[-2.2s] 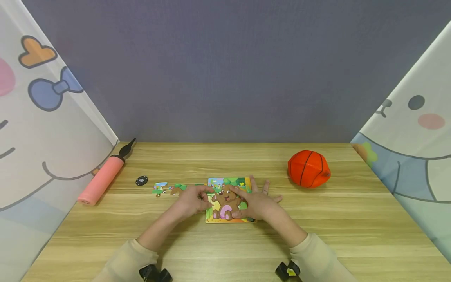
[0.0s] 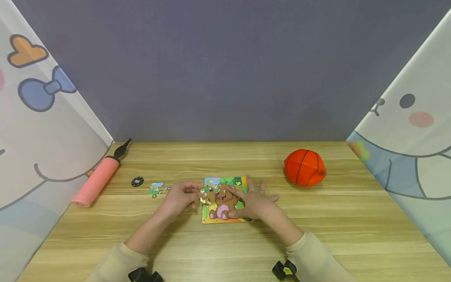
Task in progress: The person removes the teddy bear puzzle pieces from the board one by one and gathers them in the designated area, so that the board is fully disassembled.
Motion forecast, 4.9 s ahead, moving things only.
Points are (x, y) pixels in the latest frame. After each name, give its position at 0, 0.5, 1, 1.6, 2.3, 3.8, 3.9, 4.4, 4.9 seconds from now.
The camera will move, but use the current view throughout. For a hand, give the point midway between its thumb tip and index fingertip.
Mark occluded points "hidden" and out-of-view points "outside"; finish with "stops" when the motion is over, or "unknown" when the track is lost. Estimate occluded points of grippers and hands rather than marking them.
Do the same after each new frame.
puzzle piece with brown bear arm on pale yellow: (209, 196) (199, 198) (189, 200) (176, 203) (157, 207) (152, 207) stops
left hand: (199, 195) (190, 197) (178, 199) (164, 202) (145, 206) (149, 197) (152, 196) (166, 194) (189, 192)

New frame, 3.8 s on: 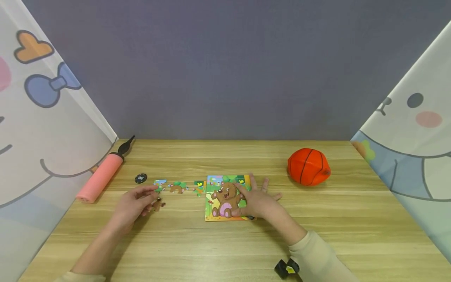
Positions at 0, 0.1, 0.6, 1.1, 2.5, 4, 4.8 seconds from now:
left hand: (152, 194) (156, 193) (170, 191) (192, 189) (227, 196) (228, 192) (223, 189)

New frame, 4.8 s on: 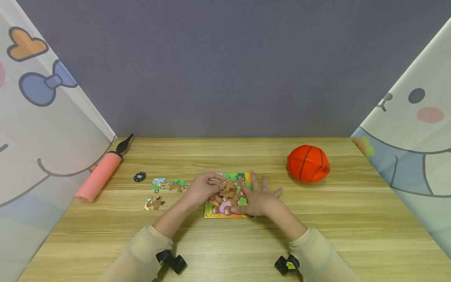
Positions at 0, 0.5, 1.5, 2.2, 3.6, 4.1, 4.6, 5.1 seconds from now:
brown puzzle piece with bear face and chest: (228, 192) (223, 194) (205, 197) (191, 198) (175, 201) stops
left hand: (222, 187) (218, 188) (200, 193) (185, 195) (169, 199) (169, 201) (171, 199) (185, 199)

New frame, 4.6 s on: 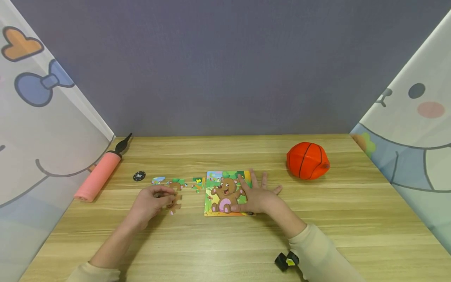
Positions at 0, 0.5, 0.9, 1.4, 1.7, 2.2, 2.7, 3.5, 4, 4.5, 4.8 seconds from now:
left hand: (171, 198) (185, 198) (193, 198) (204, 196) (212, 196) (223, 195) (230, 197) (241, 192) (240, 192) (238, 190) (237, 190)

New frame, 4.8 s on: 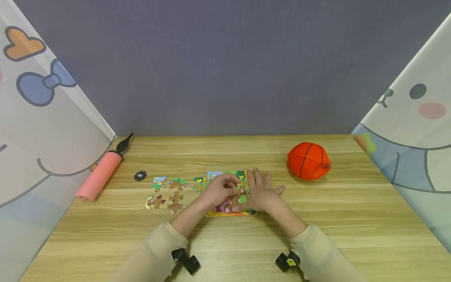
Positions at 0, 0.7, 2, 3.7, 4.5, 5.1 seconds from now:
puzzle piece with bear paw on green: (242, 190) (241, 188) (214, 191) (197, 202) stops
left hand: (238, 190) (236, 187) (207, 191) (189, 197) (206, 202) (216, 205)

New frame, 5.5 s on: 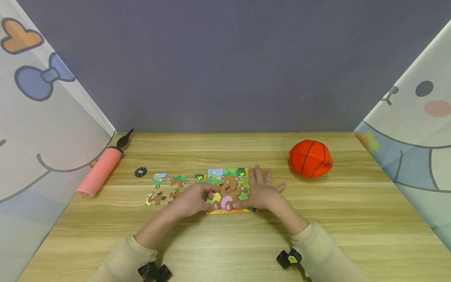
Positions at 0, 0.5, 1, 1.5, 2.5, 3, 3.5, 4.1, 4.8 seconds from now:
yellow corner puzzle piece with bear foot: (215, 204) (215, 203) (217, 201) (215, 200) (199, 202) (186, 202) (173, 207) (159, 213) (146, 217)
left hand: (217, 203) (217, 204) (215, 198) (211, 194) (195, 196) (181, 197) (169, 201) (155, 207) (144, 211)

